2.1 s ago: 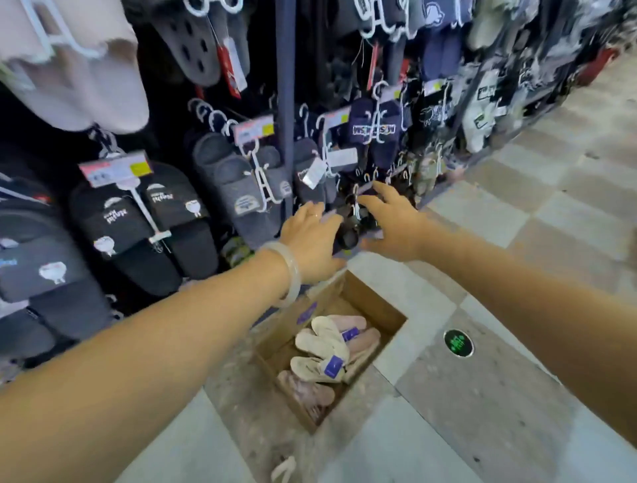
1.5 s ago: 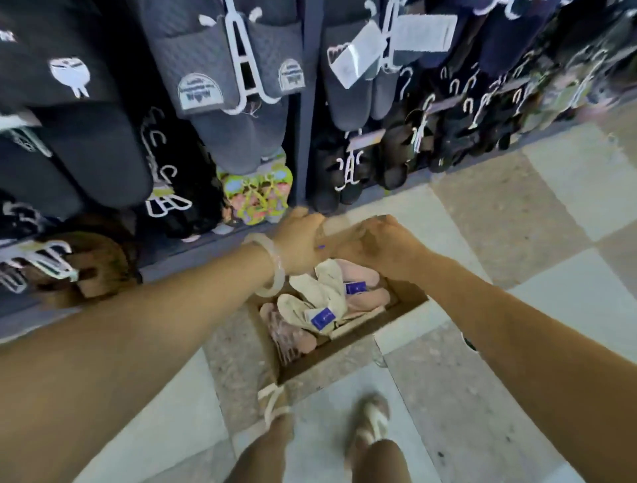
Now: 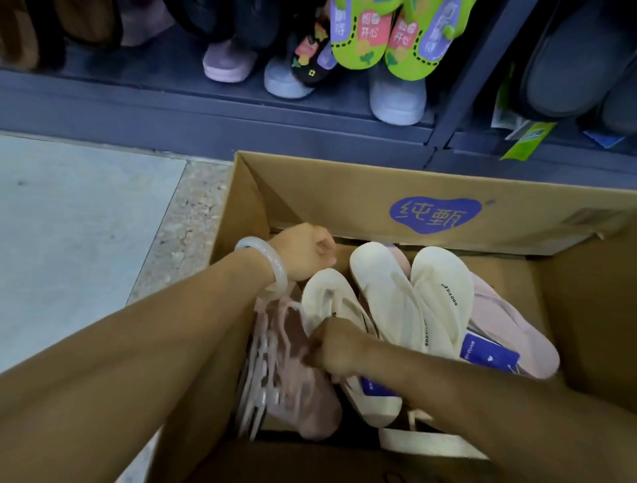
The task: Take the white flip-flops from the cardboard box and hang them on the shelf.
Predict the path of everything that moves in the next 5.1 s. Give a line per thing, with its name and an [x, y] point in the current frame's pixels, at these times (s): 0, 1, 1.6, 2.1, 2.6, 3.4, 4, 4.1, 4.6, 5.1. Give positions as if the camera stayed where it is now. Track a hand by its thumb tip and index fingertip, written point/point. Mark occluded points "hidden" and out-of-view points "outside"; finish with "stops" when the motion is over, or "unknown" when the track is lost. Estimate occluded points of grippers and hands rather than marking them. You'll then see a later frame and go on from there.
white flip-flop: [340, 317] [349, 319] [351, 332] [354, 320] [359, 308] [362, 318] [361, 326] [360, 325] [360, 324] [353, 333]
white plastic shoe hanger: [287, 364] [387, 325] [385, 297] [375, 283] [385, 279] [385, 278] [389, 280] [388, 279] [391, 279] [375, 283]
left hand: [335, 256]/[337, 247] [339, 247]/[347, 267] [354, 286]/[357, 264] [355, 277]/[354, 234] [352, 262]/[365, 224] [354, 271]/[362, 253] [347, 276]/[362, 268] [345, 272]/[359, 264] [365, 267]/[372, 232] [355, 229]/[359, 248]
right hand: [308, 355]/[312, 358] [398, 293]/[402, 304] [405, 273]/[404, 282] [401, 262]/[390, 265] [411, 260]/[401, 267] [411, 261]/[400, 263] [413, 259]/[405, 267] [412, 262]/[403, 268] [412, 255]/[408, 265] [422, 266]/[429, 263]

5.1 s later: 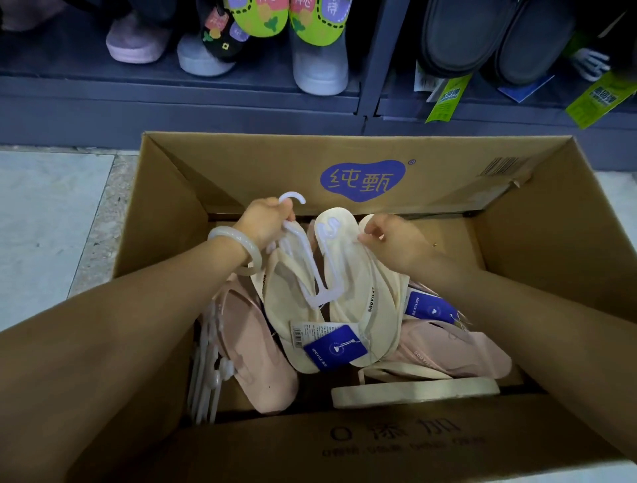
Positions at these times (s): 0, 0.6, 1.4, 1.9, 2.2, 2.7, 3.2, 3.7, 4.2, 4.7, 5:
white flip-flop: [291, 304] [284, 304] [298, 307] [299, 306] [292, 306] [272, 311] [271, 305] [282, 303] [290, 302] [289, 295] [290, 292]
white flip-flop: [396, 284] [396, 284] [396, 284] [396, 284] [370, 283] [358, 280] [342, 271] [354, 277] [353, 276] [348, 271] [348, 266]
white flip-flop: [360, 287] [359, 283] [477, 305] [452, 356] stops
white plastic shoe hanger: [314, 254] [297, 248] [317, 252] [317, 253] [311, 252] [310, 259] [304, 250] [319, 254] [322, 253] [322, 241] [320, 239]
left hand: [289, 204]/[293, 221] [270, 201]/[274, 216] [290, 201]/[295, 216] [284, 202]/[292, 218] [283, 201]/[290, 217] [294, 203]/[294, 222] [287, 193]/[288, 211] [315, 193]/[316, 215] [314, 196]/[315, 217] [314, 177]/[318, 202] [309, 177]/[314, 202]
right hand: [359, 232]/[368, 229] [383, 238]/[363, 213] [483, 266]/[485, 268] [394, 258]/[403, 243] [374, 261]/[391, 256] [374, 263]/[379, 263] [362, 279]/[365, 262] [340, 247]/[350, 211] [360, 257]/[356, 232] [372, 242]/[364, 226] [369, 234]/[358, 223]

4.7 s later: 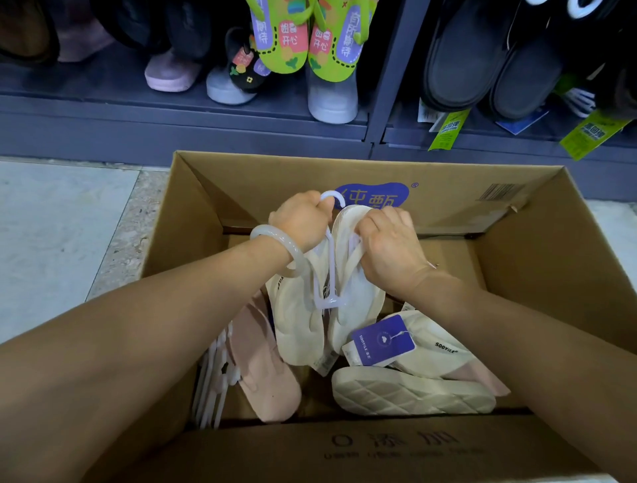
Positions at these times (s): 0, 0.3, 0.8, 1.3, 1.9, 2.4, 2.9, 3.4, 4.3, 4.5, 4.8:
white flip-flop: [297, 304] [298, 301] [297, 302] [300, 285] hidden hidden hidden hidden hidden hidden hidden
white flip-flop: [353, 281] [354, 276] [357, 274] [370, 264] hidden hidden hidden hidden hidden hidden hidden
left hand: [324, 195]/[327, 218] [320, 195]/[323, 218] [336, 205]/[326, 227] [346, 235]/[341, 214] unknown
right hand: [376, 258]/[369, 242] [374, 250]/[364, 239] [369, 230]/[359, 206] [334, 186]/[335, 201] unknown

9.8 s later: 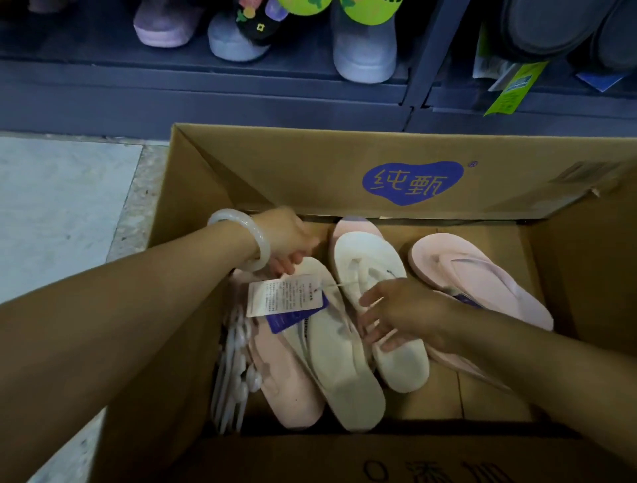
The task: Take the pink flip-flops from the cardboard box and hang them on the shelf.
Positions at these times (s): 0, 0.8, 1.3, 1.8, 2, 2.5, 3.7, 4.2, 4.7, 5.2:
white flip-flop: [336, 349] [336, 349] [336, 349] [333, 354] [344, 365] [329, 349] [339, 352] [339, 355] [342, 353] [339, 341]
white plastic shoe hanger: hidden [257, 361] [374, 287] [375, 288] [400, 284] [370, 315] [369, 317] [372, 312] [358, 305] [351, 299]
left hand: [321, 240]/[310, 259] [291, 242]/[298, 249] [337, 266]/[327, 262] [310, 300]/[293, 287] [350, 307]/[342, 314] [302, 279]/[282, 263] [338, 276]/[355, 251] [346, 267]/[357, 269] [353, 317]/[360, 260] [333, 274]/[333, 259]
right hand: [362, 326]/[349, 311] [278, 335]/[271, 331] [389, 245]/[387, 234] [386, 231]/[383, 241] [404, 219]/[398, 229] [356, 241]/[352, 255] [368, 253]/[362, 263] [372, 245]/[364, 254] [366, 243]/[360, 253] [363, 237]/[354, 246]

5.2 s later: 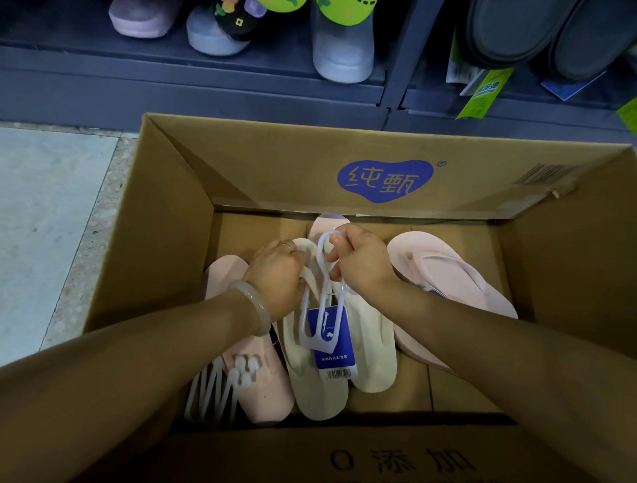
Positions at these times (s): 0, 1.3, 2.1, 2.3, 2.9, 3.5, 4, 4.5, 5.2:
white flip-flop: [309, 334] [312, 333] [311, 342] [311, 348] [317, 343] [318, 338] [311, 340] [312, 347] [310, 346]
white flip-flop: [368, 319] [368, 319] [366, 312] [367, 308] [376, 309] [375, 306] [370, 311] [371, 322] [373, 326]
white plastic shoe hanger: [324, 294] [339, 285] [330, 290] [332, 300] [341, 280] [342, 276] [339, 279] [341, 289] [340, 294]
left hand: [307, 269]/[308, 255] [308, 272]/[313, 259] [345, 235]/[332, 236] [341, 238]/[331, 245] [336, 219]/[327, 228] [337, 215]/[327, 224] [335, 216]/[323, 227] [338, 229]/[329, 245] [346, 231]/[344, 247]
right hand: [337, 233]/[328, 242] [335, 223]/[334, 231] [368, 281]/[367, 270] [369, 278]/[370, 267] [363, 271]/[359, 252] [365, 263]/[365, 248] [362, 269]/[370, 249] [371, 276]/[366, 248] [365, 246]/[358, 242]

